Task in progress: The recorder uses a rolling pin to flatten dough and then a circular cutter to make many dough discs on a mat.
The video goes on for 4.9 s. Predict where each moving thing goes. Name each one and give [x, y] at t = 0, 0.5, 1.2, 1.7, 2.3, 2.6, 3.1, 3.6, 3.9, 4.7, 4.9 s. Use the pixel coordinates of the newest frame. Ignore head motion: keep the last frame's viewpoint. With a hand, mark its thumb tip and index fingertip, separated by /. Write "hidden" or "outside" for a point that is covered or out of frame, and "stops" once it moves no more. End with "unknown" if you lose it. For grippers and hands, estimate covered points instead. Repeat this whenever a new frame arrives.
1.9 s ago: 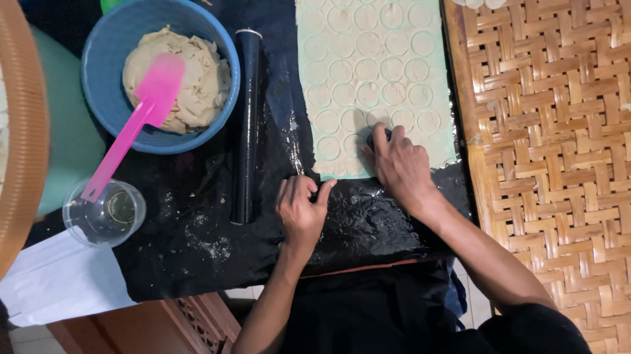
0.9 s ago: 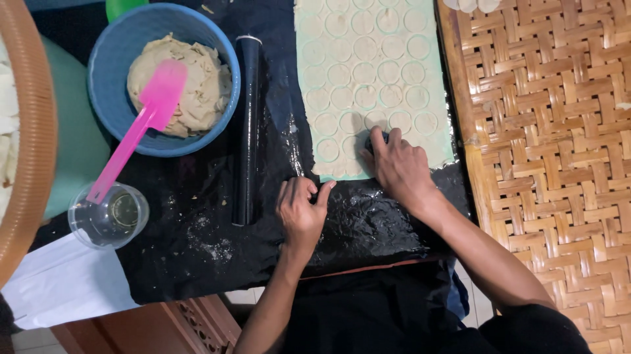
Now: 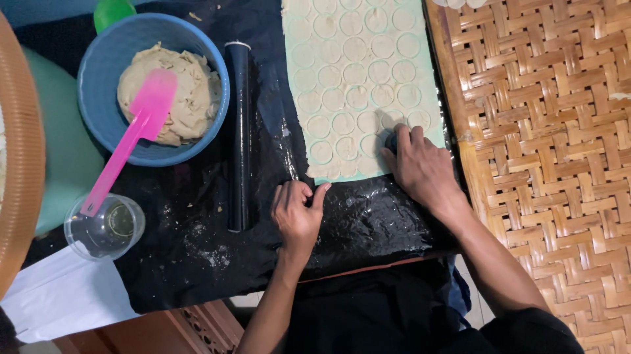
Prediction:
small dark round cutter: [394, 142] [397, 140] [433, 137] [422, 142] [420, 142] [421, 137] [453, 151] [452, 147] [466, 128] [402, 39] [402, 39]
green mat with rolled dough sheet: [363, 84] [363, 84] [363, 84] [363, 84] [363, 84] [363, 84] [361, 66] [367, 60] [354, 83] [348, 117] [350, 119]
left hand: [329, 184]/[308, 195] [329, 184]/[309, 196] [329, 185]/[308, 196] [329, 184]/[308, 195] [327, 184]/[306, 194] [330, 184]/[308, 194] [291, 56]/[277, 54] [285, 33]/[292, 63] [280, 86]/[288, 78] [277, 151]/[277, 140] [282, 162]/[278, 140]
right hand: [383, 149]/[401, 134] [382, 145]/[402, 131] [421, 137]/[440, 122] [405, 147]/[430, 138] [403, 152]/[420, 135] [409, 142]/[427, 130] [441, 146]/[459, 143] [443, 141]/[458, 134] [458, 115]/[470, 120] [163, 183]/[144, 139] [91, 198]/[79, 162]

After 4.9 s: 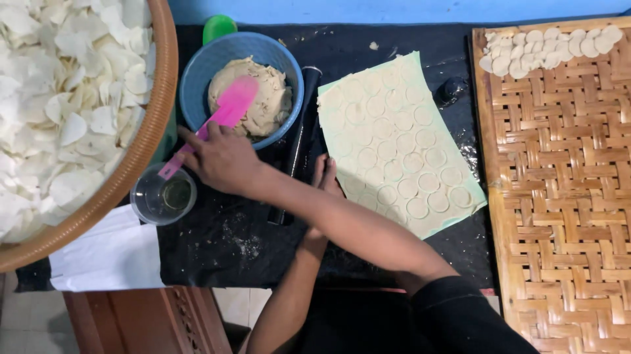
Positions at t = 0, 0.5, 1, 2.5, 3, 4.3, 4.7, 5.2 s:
green mat with rolled dough sheet: [397, 144] [391, 134] [418, 133] [415, 141] stops
pink spatula: [217, 120] [229, 117] [467, 143] [412, 155] [404, 156] [505, 120] [514, 119] [495, 128]
dough disc: [403, 69] [403, 69] [403, 69] [403, 69] [387, 105] [485, 82] stops
left hand: [332, 169]/[330, 152] [337, 175]/[321, 154] [353, 109]/[367, 106] [354, 120]/[367, 111] stops
right hand: [182, 158]/[182, 128] [246, 142]/[244, 127] [482, 165]/[475, 162] [421, 162]/[424, 146] [413, 159]/[415, 153] [513, 124]/[516, 126] [520, 127]/[527, 118] [503, 132]/[509, 128]

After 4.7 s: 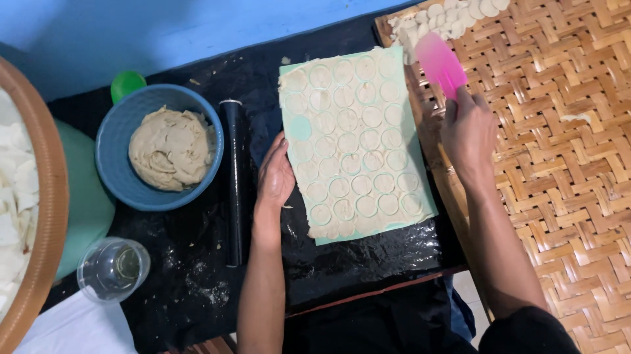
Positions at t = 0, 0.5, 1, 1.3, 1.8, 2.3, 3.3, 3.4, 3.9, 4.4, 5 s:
pink spatula: [453, 87] [436, 100] [363, 134] [355, 131] [349, 128] [343, 131] [449, 86] [452, 85] [459, 84] [454, 87] [459, 81]
dough disc: [296, 103] [296, 103] [296, 103] [296, 103] [296, 103] [294, 102] [431, 45] [433, 44] [426, 44] [425, 46] [418, 51]
right hand: [452, 101]/[458, 89] [436, 111]/[443, 104] [367, 147]/[369, 133] [358, 143]/[360, 130] [351, 140]/[353, 128] [350, 142]/[349, 130] [451, 94]/[459, 90] [452, 94]/[459, 91] [457, 100]/[462, 88] [454, 99]/[460, 86] [453, 108]/[467, 78]

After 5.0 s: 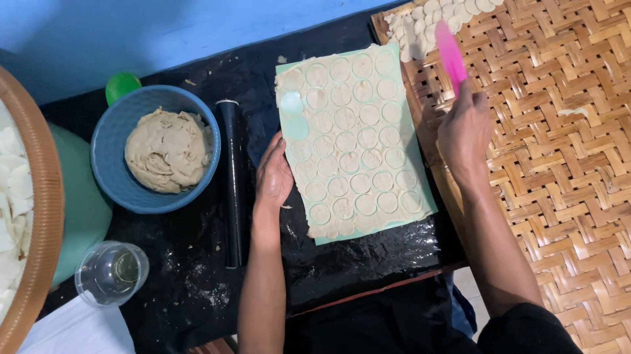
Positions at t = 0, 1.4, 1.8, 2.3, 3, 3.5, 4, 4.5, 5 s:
pink spatula: [459, 80] [377, 145] [377, 151] [376, 151] [371, 149] [376, 151] [388, 143] [368, 143] [369, 135]
right hand: [453, 107]/[467, 77] [379, 158]/[383, 144] [382, 163]/[382, 148] [379, 162]/[381, 149] [378, 157]/[381, 150] [385, 160]/[378, 164] [396, 152]/[399, 140] [371, 152]/[373, 151] [373, 144]/[375, 131]

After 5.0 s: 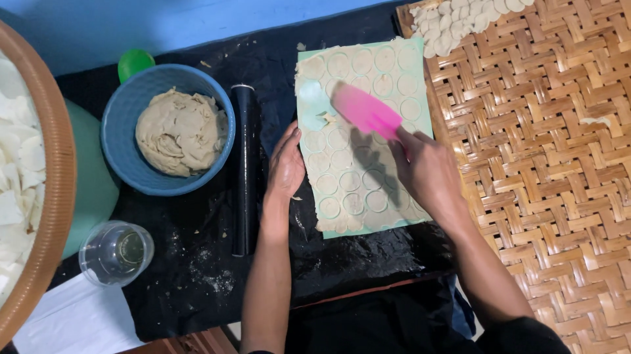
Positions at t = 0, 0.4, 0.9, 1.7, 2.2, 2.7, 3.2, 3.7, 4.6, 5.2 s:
pink spatula: [388, 132] [382, 139] [403, 125] [400, 150] [386, 149] [360, 105] [356, 104] [366, 98] [461, 68] [464, 32]
dough disc: [344, 118] [344, 118] [344, 118] [348, 118] [341, 115] [345, 115] [342, 116] [345, 114] [453, 86] [461, 47]
right hand: [393, 141]/[395, 128] [388, 152]/[389, 141] [404, 136]/[407, 119] [399, 158]/[408, 153] [392, 157]/[391, 156] [348, 125]/[362, 125] [347, 117]/[353, 115] [355, 119]/[359, 117] [463, 87]/[471, 68] [469, 44]/[475, 31]

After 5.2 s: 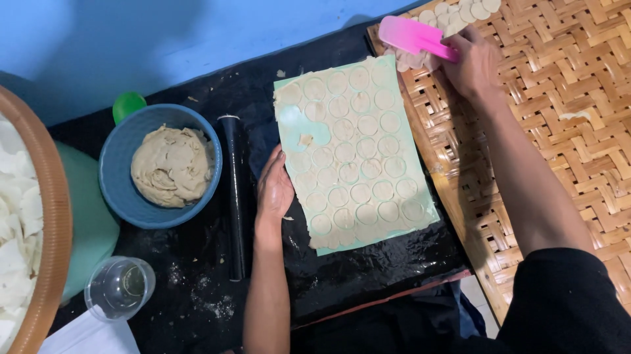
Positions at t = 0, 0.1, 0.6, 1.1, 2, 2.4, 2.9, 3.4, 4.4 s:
pink spatula: [435, 46] [434, 44] [437, 49] [428, 70] [372, 133] [368, 136] [376, 131] [368, 128] [479, 84]
dough disc: [315, 111] [315, 111] [315, 111] [315, 111] [315, 111] [315, 111] [316, 108] [314, 108] [441, 46]
right hand: [442, 57]/[446, 45] [441, 54]/[445, 44] [448, 59]/[443, 46] [435, 79]/[438, 93] [374, 143]/[380, 134] [371, 145]/[373, 139] [379, 142]/[380, 132] [370, 135]/[374, 128] [475, 89]/[478, 96]

